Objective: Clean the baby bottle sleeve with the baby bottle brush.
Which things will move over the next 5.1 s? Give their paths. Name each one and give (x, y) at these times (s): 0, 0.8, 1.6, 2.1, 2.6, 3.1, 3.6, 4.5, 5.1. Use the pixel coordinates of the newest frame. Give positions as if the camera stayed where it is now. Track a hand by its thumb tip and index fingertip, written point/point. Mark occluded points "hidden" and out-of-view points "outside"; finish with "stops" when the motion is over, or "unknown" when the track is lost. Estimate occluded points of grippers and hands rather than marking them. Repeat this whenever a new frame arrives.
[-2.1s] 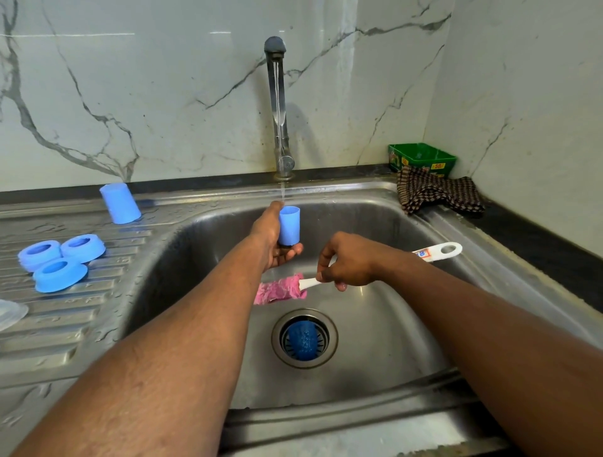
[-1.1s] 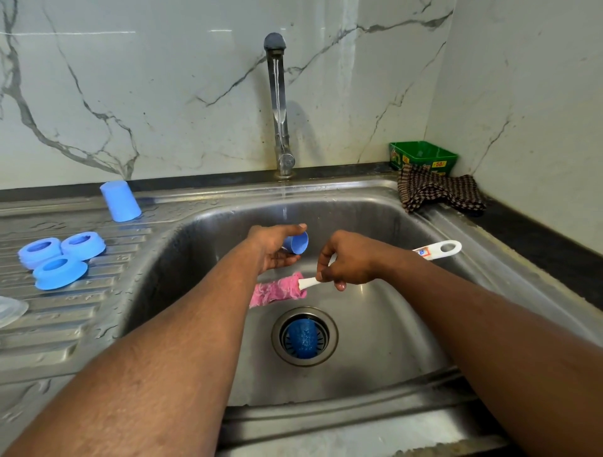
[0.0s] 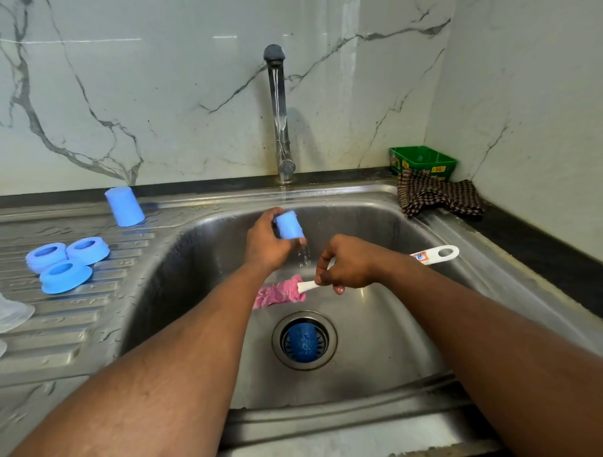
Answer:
light blue bottle cap: (289, 225) (287, 221) (297, 215) (299, 224) (220, 194) (155, 197) (149, 202) stops
dark blue translucent bottle cap: (302, 342) (302, 342) (302, 342) (302, 342) (302, 342) (302, 342) (302, 342) (306, 344) (291, 233)
white bottle brush with pink sponge: (285, 291) (285, 291) (284, 292) (286, 293) (264, 276) (265, 269) (266, 273) (329, 254) (324, 214)
left hand: (303, 242)/(284, 213) (284, 212)/(301, 226) (280, 190)/(301, 233) (289, 195)/(298, 232) (234, 208)/(209, 187) (169, 217)/(124, 191) (170, 217)/(119, 184) (309, 344)/(312, 318) (288, 231)/(284, 226)
right hand: (315, 276)/(318, 282) (315, 276)/(318, 280) (317, 277)/(320, 281) (317, 278)/(320, 282) (303, 268)/(308, 267) (308, 267)/(308, 263) (310, 270)/(310, 264) (353, 254)/(353, 250) (344, 227)/(345, 226)

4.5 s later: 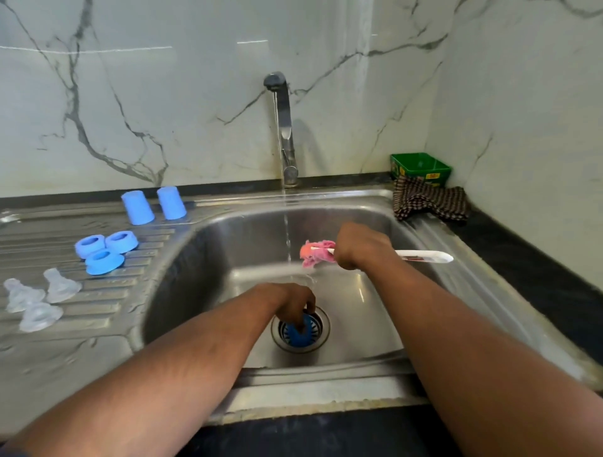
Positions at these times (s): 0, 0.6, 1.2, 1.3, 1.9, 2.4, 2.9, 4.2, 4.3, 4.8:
dark blue translucent bottle cap: (301, 331) (290, 232) (298, 198) (291, 198) (281, 196) (290, 200) (288, 212) (288, 236) (291, 210) (299, 220)
white bottle brush with pink sponge: (321, 252) (318, 216) (331, 183) (337, 184) (320, 203) (319, 203) (324, 202) (321, 204) stops
left hand: (303, 331)/(309, 309) (288, 231)/(285, 226) (294, 197)/(298, 200) (287, 198)/(294, 200) (278, 197)/(290, 197) (307, 204)/(285, 189) (306, 215)/(285, 198) (299, 234)/(278, 222) (301, 221)/(283, 204) (310, 226)/(295, 209)
right hand: (342, 252)/(344, 249) (335, 229)/(337, 227) (325, 204)/(332, 203) (320, 204)/(339, 204) (314, 213)/(323, 209) stops

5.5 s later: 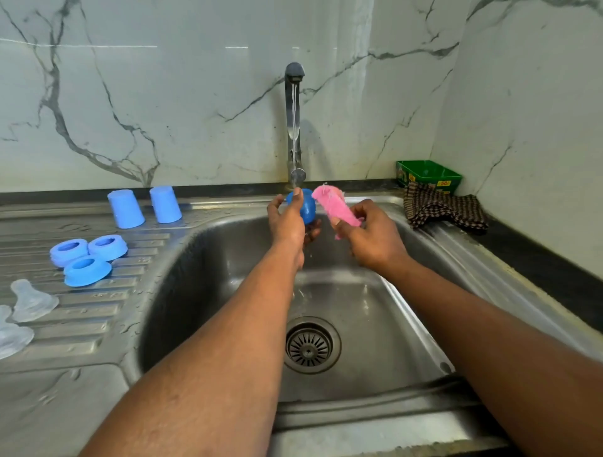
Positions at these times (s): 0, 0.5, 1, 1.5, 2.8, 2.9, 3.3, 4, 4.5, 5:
dark blue translucent bottle cap: (304, 206) (292, 204) (288, 204) (300, 189) (255, 212) (259, 226) (277, 223) (251, 221) (260, 227) (260, 211)
white bottle brush with pink sponge: (337, 207) (339, 208) (340, 208) (342, 203) (283, 194) (277, 200) (302, 200) (274, 204) (282, 211) (301, 221)
left hand: (300, 190)/(295, 199) (274, 189)/(310, 205) (271, 196)/(306, 204) (320, 191)/(289, 187) (232, 191)/(258, 204) (239, 201)/(269, 215) (261, 203)/(266, 221) (237, 208)/(250, 215) (250, 215)/(261, 218) (247, 210)/(257, 206)
right hand: (333, 218)/(348, 218) (332, 223)/(345, 212) (333, 224)/(348, 210) (331, 218)/(347, 203) (270, 196)/(263, 193) (266, 196)/(263, 204) (295, 195)/(285, 190) (257, 200)/(261, 200) (268, 206)/(269, 207) (293, 199)/(284, 210)

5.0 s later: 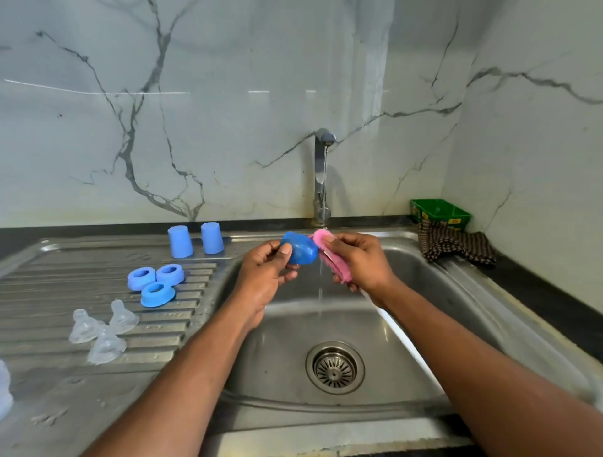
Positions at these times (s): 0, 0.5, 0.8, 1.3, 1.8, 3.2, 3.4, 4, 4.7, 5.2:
dark blue translucent bottle cap: (300, 248) (283, 233) (279, 231) (286, 244) (284, 246) (296, 227) (282, 235) (289, 248) (290, 240) (297, 250)
white bottle brush with pink sponge: (333, 256) (305, 252) (305, 250) (321, 237) (315, 242) (323, 217) (301, 227) (312, 241) (317, 236) (311, 232)
left hand: (289, 247)/(298, 244) (289, 246)/(291, 241) (270, 231)/(281, 231) (273, 247)/(291, 240) (270, 239)/(282, 240) (299, 239)/(309, 241) (281, 234)/(291, 235) (296, 245)/(298, 263) (300, 256)/(298, 255) (308, 266)/(302, 263)
right hand: (327, 238)/(318, 247) (294, 254)/(292, 236) (295, 250)/(288, 238) (309, 233)/(307, 225) (303, 237)/(300, 226) (315, 212)/(311, 209) (293, 224)/(288, 217) (306, 241)/(300, 238) (310, 235)/(306, 234) (308, 234)/(301, 233)

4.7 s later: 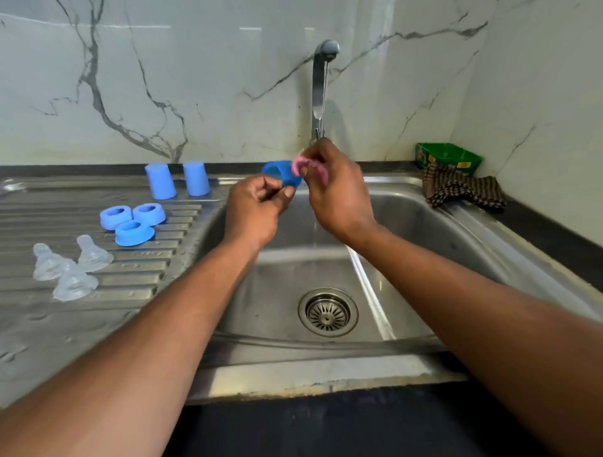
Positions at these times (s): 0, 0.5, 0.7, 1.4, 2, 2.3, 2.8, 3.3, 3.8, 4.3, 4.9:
dark blue translucent bottle cap: (281, 173) (290, 185) (286, 190) (301, 180) (294, 167) (297, 173) (282, 183) (278, 181) (282, 179) (276, 184) (244, 182)
white bottle brush with pink sponge: (312, 168) (305, 162) (299, 165) (320, 162) (329, 158) (335, 159) (313, 167) (310, 167) (324, 170) (310, 208) (286, 195)
left hand: (292, 193)/(290, 191) (302, 203)/(295, 200) (284, 172)/(296, 178) (298, 188)/(306, 190) (280, 170)/(288, 170) (279, 171)/(291, 170) (281, 157)/(295, 165) (270, 154)/(289, 162) (282, 169)/(280, 166) (298, 169)/(294, 180) (271, 170)/(252, 174)
right hand: (305, 166)/(299, 164) (302, 164)/(293, 162) (293, 166)/(285, 162) (315, 159)/(307, 159) (320, 151)/(324, 155) (324, 152)/(326, 152) (302, 163)/(306, 165) (302, 159)/(304, 161) (312, 153)/(308, 161) (292, 193)/(323, 189) (286, 208)/(313, 183)

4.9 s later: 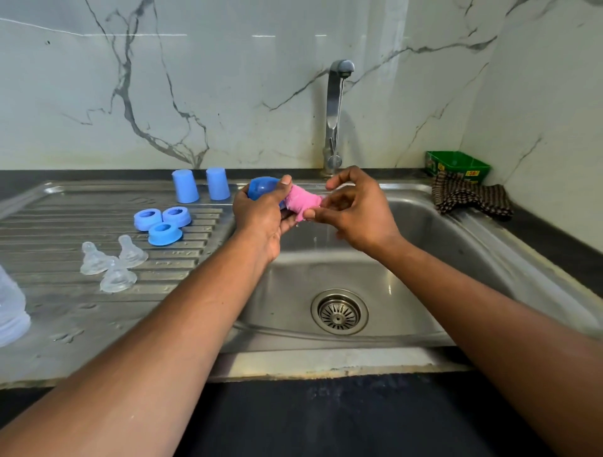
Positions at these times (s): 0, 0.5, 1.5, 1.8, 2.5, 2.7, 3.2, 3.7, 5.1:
dark blue translucent bottle cap: (266, 189) (283, 200) (287, 202) (302, 194) (292, 203) (281, 207) (282, 225) (289, 197) (280, 197)
white bottle brush with pink sponge: (304, 202) (296, 198) (309, 200) (320, 209) (314, 214) (304, 206) (302, 219) (309, 210) (308, 204)
left hand: (291, 179)/(273, 182) (277, 162)/(291, 196) (286, 178)/(286, 197) (299, 202)/(297, 180) (291, 191)/(296, 194) (286, 173)/(290, 199) (290, 195)/(291, 224) (296, 169)/(299, 164) (279, 166)/(277, 192)
right hand: (304, 214)/(329, 191) (312, 205)/(306, 199) (319, 200)/(320, 202) (332, 207)/(328, 222) (321, 211)/(319, 231) (311, 202)/(311, 208) (310, 215)/(314, 213) (317, 211)/(321, 222) (319, 205)/(330, 219)

